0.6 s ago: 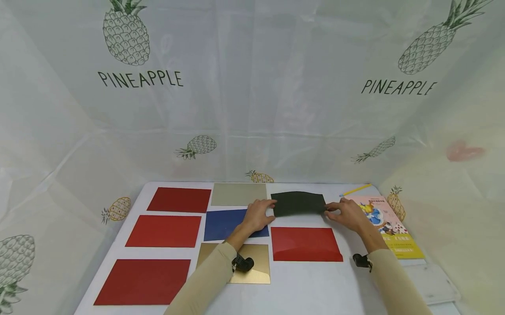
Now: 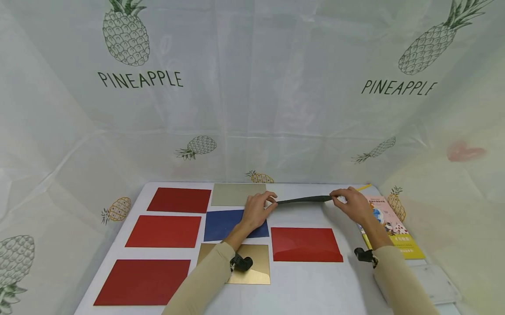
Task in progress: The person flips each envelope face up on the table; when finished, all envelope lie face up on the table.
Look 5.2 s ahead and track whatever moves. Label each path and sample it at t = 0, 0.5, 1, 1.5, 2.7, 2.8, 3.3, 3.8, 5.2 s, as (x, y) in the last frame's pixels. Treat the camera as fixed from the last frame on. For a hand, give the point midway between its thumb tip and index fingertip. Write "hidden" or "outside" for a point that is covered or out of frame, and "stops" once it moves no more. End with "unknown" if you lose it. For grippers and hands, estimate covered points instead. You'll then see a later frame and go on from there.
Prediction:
dark green envelope: (304, 199) (304, 207) (303, 206) (302, 210) stops
left hand: (279, 203) (279, 204) (278, 206) (277, 211) (276, 212) (273, 209) (238, 197) (210, 194) (211, 193)
right hand: (336, 200) (335, 194) (328, 200) (326, 208) (324, 207) (320, 204) (281, 199) (264, 201) (265, 205)

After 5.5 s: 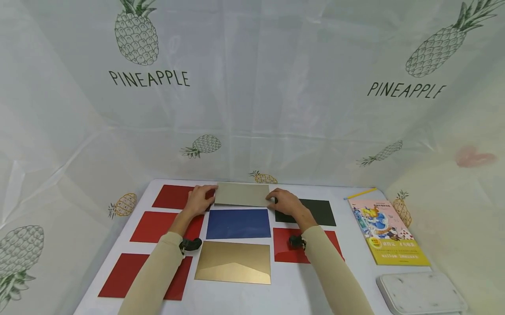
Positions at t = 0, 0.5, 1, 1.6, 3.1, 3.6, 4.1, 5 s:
left hand: (215, 194) (215, 193) (216, 192) (216, 191) (220, 199) (204, 192) (165, 193) (155, 198)
right hand: (268, 205) (268, 205) (272, 189) (273, 186) (269, 200) (249, 191) (215, 204) (204, 210)

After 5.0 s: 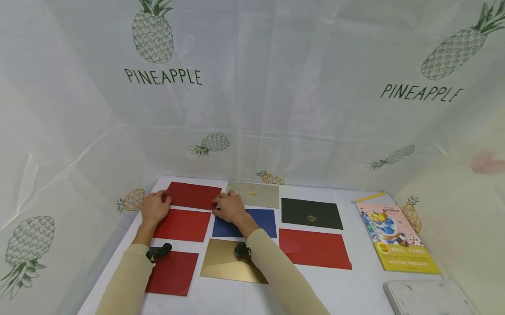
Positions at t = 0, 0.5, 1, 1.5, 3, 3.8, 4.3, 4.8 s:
left hand: (164, 195) (160, 196) (158, 194) (154, 189) (160, 202) (160, 202) (152, 208) (145, 220)
right hand: (212, 209) (212, 209) (212, 208) (213, 196) (214, 205) (215, 205) (211, 210) (197, 237)

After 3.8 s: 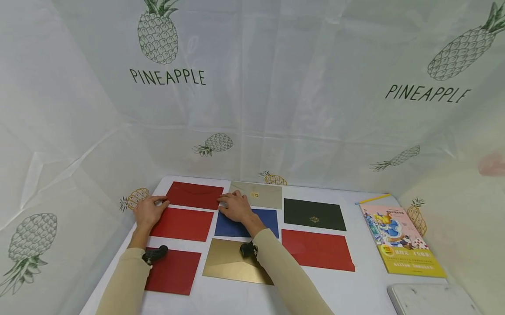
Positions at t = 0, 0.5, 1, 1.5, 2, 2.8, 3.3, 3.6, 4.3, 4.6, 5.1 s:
left hand: (163, 201) (155, 208) (148, 219) (141, 224) (140, 225) (143, 220) (147, 221) (151, 225) stops
right hand: (218, 205) (214, 210) (200, 237) (199, 239) (200, 240) (202, 215) (207, 212) (208, 216) (209, 220) stops

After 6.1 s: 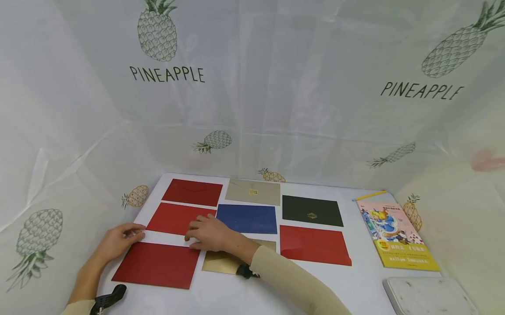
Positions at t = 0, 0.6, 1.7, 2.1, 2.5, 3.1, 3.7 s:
dark red envelope: (157, 265) (156, 265) (151, 251) (161, 238) (163, 235) (164, 244) (165, 252)
left hand: (141, 236) (133, 246) (128, 246) (128, 241) (128, 243) (126, 251) (128, 256)
right hand: (186, 249) (186, 279) (184, 258) (189, 241) (192, 235) (194, 239) (195, 248)

